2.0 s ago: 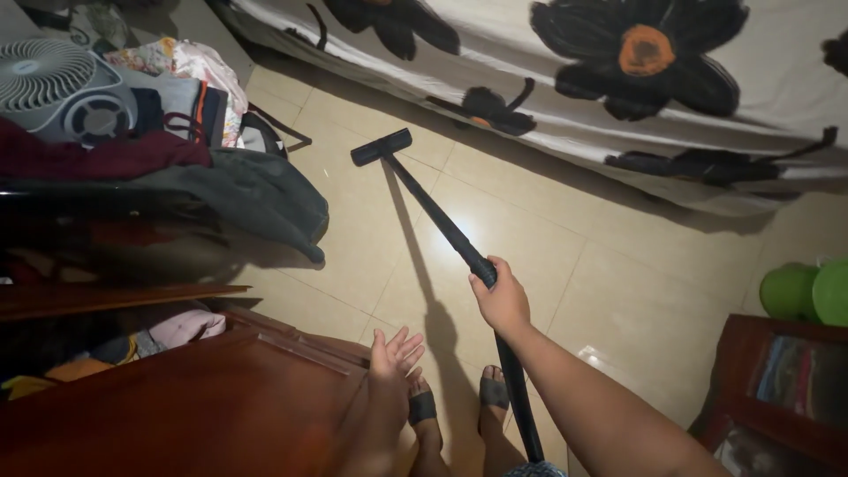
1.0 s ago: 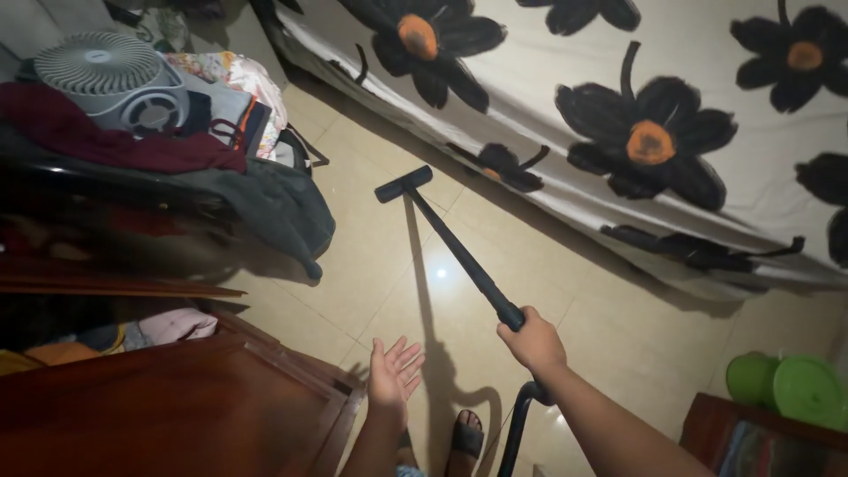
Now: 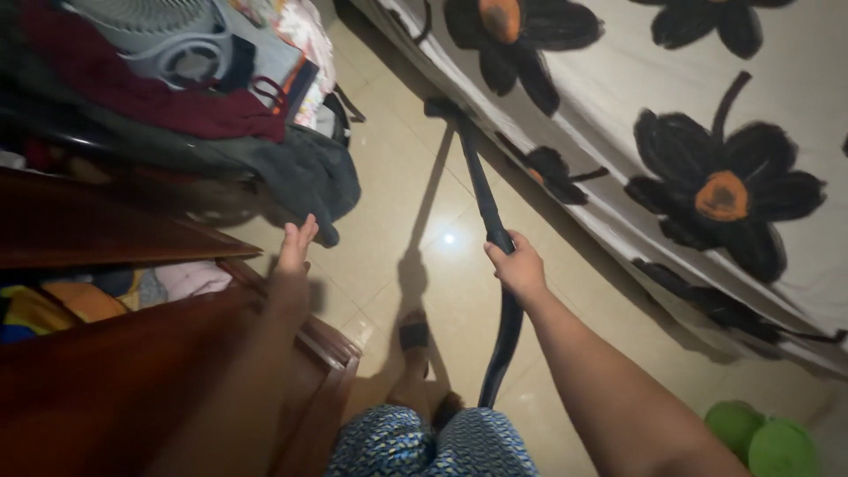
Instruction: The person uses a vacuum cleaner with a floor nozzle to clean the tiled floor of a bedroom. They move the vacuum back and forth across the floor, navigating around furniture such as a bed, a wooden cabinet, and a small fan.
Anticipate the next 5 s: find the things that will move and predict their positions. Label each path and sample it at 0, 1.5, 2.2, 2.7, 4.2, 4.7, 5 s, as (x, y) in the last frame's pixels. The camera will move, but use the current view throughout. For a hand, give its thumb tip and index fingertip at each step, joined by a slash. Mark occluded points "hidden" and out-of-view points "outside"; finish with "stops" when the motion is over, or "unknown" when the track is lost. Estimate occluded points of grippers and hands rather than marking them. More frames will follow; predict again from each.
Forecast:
black vacuum wand with floor nozzle and hose: (482, 192) (495, 354) (383, 340) (323, 316) (247, 335) (249, 266) (276, 260)
left hand: (290, 225)/(315, 216) (272, 376)/(320, 350) (274, 370)/(321, 346) (242, 345)/(289, 323) (255, 324)/(279, 331) (231, 305)/(258, 285) (242, 305)/(278, 282)
right hand: (488, 244)/(503, 234) (528, 430)/(550, 413) (397, 421)/(419, 389) (349, 394)/(366, 361) (265, 425)/(269, 378) (275, 321)/(296, 289) (316, 300)/(331, 272)

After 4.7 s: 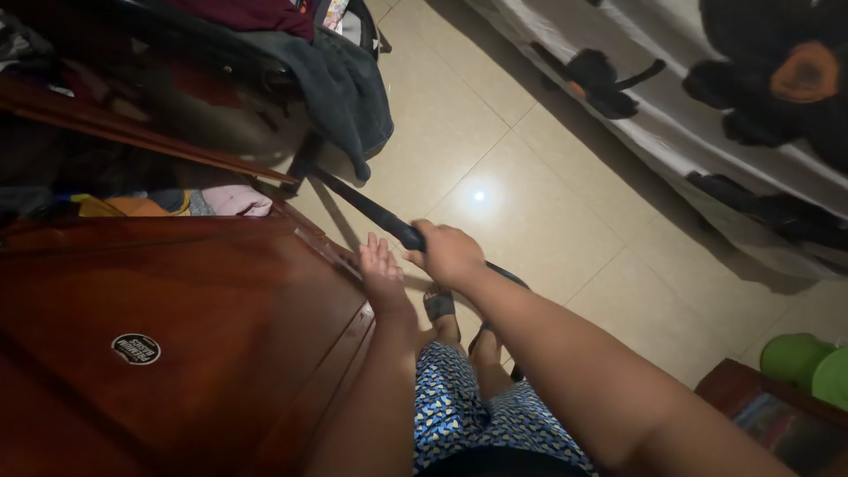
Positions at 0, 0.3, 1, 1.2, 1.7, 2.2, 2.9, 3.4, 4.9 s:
black vacuum wand with floor nozzle and hose: (368, 208) (387, 201) (628, 254) (648, 272) (644, 266) (710, 317) (703, 294) (713, 255) (508, 10)
left hand: (360, 249)/(372, 233) (374, 243)/(394, 222) (494, 192)/(515, 164) (550, 206)/(578, 167) (517, 266)/(536, 244) (537, 284)/(556, 260) (567, 258)/(576, 238) (567, 255)/(584, 234) (386, 58)/(410, 78)
right hand: (406, 256)/(415, 224) (436, 233)/(442, 204) (767, 284)/(763, 272) (760, 332)/(769, 325) (702, 327)/(727, 315) (764, 393)/(786, 386) (756, 395)/(771, 386) (741, 326)/(755, 332) (526, 63)/(537, 67)

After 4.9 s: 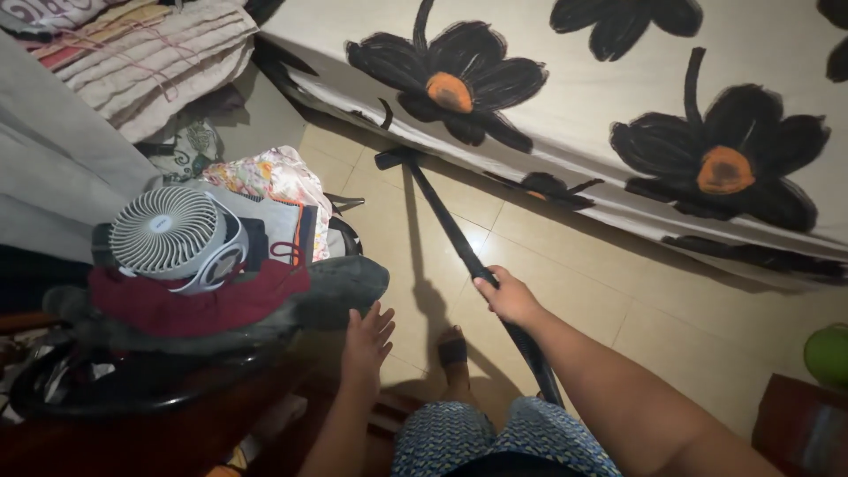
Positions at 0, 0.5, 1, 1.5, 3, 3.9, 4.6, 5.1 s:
black vacuum wand with floor nozzle and hose: (454, 233) (397, 263) (432, 264) (453, 316) (605, 360) (611, 354) (646, 409) (649, 372)
left hand: (353, 311)/(378, 303) (328, 317)/(356, 304) (326, 341)/(353, 328) (374, 321)/(398, 316) (450, 329)/(469, 326) (479, 327)/(490, 326) (499, 322)/(506, 325) (505, 310)/(505, 312)
right hand: (475, 282)/(487, 272) (425, 321)/(435, 303) (484, 298)/(494, 285) (489, 379)/(490, 353) (652, 436)/(663, 431) (629, 426)/(643, 419) outside (639, 441)/(656, 432)

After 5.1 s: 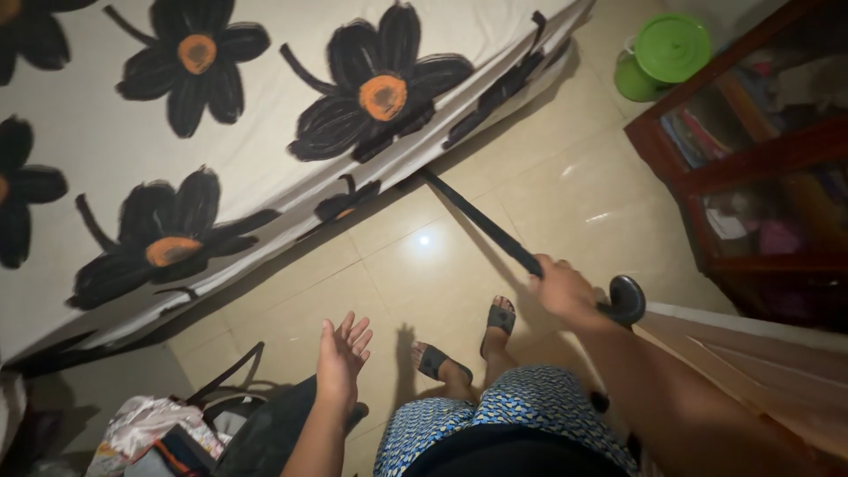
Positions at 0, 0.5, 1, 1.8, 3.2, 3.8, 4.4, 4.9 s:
black vacuum wand with floor nozzle and hose: (488, 227) (583, 253) (599, 215) (721, 231) outside outside outside (758, 13)
left hand: (327, 321)/(354, 312) (397, 257)/(421, 254) (430, 275)/(443, 270) (555, 253)/(548, 248) outside/(545, 29) outside/(599, 18) outside/(605, 3) outside/(604, 7)
right hand: (531, 277)/(539, 255) (640, 311)/(655, 292) (639, 287)/(651, 254) (733, 298)/(746, 269) (702, 28)/(712, 32) outside (767, 56)/(776, 64) (784, 72)/(779, 86)

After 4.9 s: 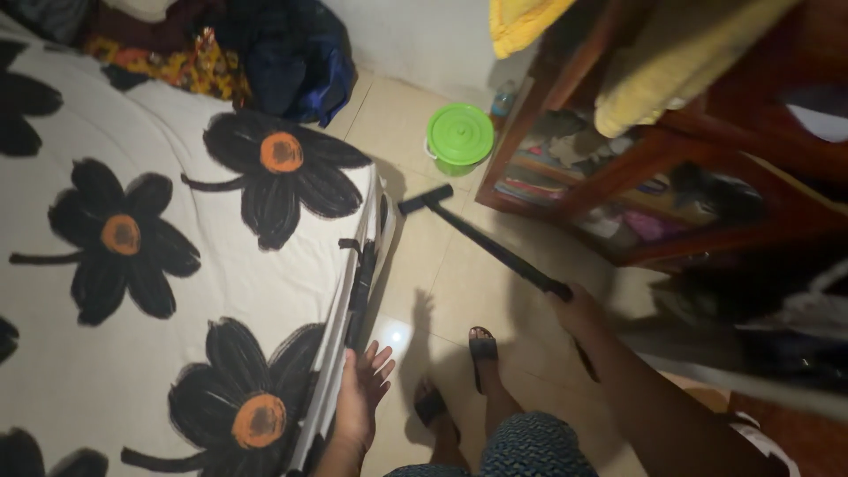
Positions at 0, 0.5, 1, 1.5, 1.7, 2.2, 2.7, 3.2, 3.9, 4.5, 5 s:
black vacuum wand with floor nozzle and hose: (501, 252) (485, 270) (558, 311) (621, 367) (641, 396) (630, 377) (651, 386) (659, 414) (631, 451) (622, 409) (605, 455)
left hand: (345, 351)/(375, 344) (343, 316)/(378, 292) (372, 343)/(394, 314) (443, 416)/(450, 378) (470, 437)/(473, 395) outside/(506, 445) unknown
right hand: (548, 294)/(557, 291) (517, 306)/(527, 289) (613, 340)/(622, 317) (687, 394)/(694, 369) (693, 424)/(699, 397) (674, 419)/(670, 427) (681, 431)/(674, 436) (693, 456)/(692, 442) outside/(668, 468) (664, 454)/(667, 424) outside/(640, 454)

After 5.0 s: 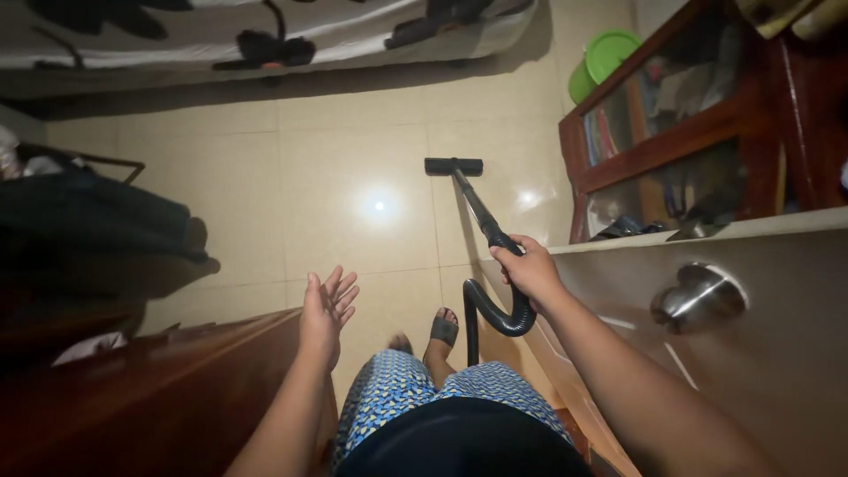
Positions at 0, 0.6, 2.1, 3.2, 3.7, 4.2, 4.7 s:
black vacuum wand with floor nozzle and hose: (482, 216) (457, 219) (454, 261) (419, 298) (442, 332) (403, 356) (383, 360)
left hand: (311, 275)/(340, 268) (283, 269)/(319, 261) (289, 285)/(323, 280) (274, 396)/(313, 375) (278, 409)/(317, 384) (284, 428)/(322, 397) outside/(303, 444)
right hand: (492, 249)/(501, 241) (481, 262)/(490, 250) (489, 312)/(505, 298) (450, 342)/(462, 319) (494, 379)/(499, 353) (463, 396)/(464, 371) (436, 390)/(447, 364)

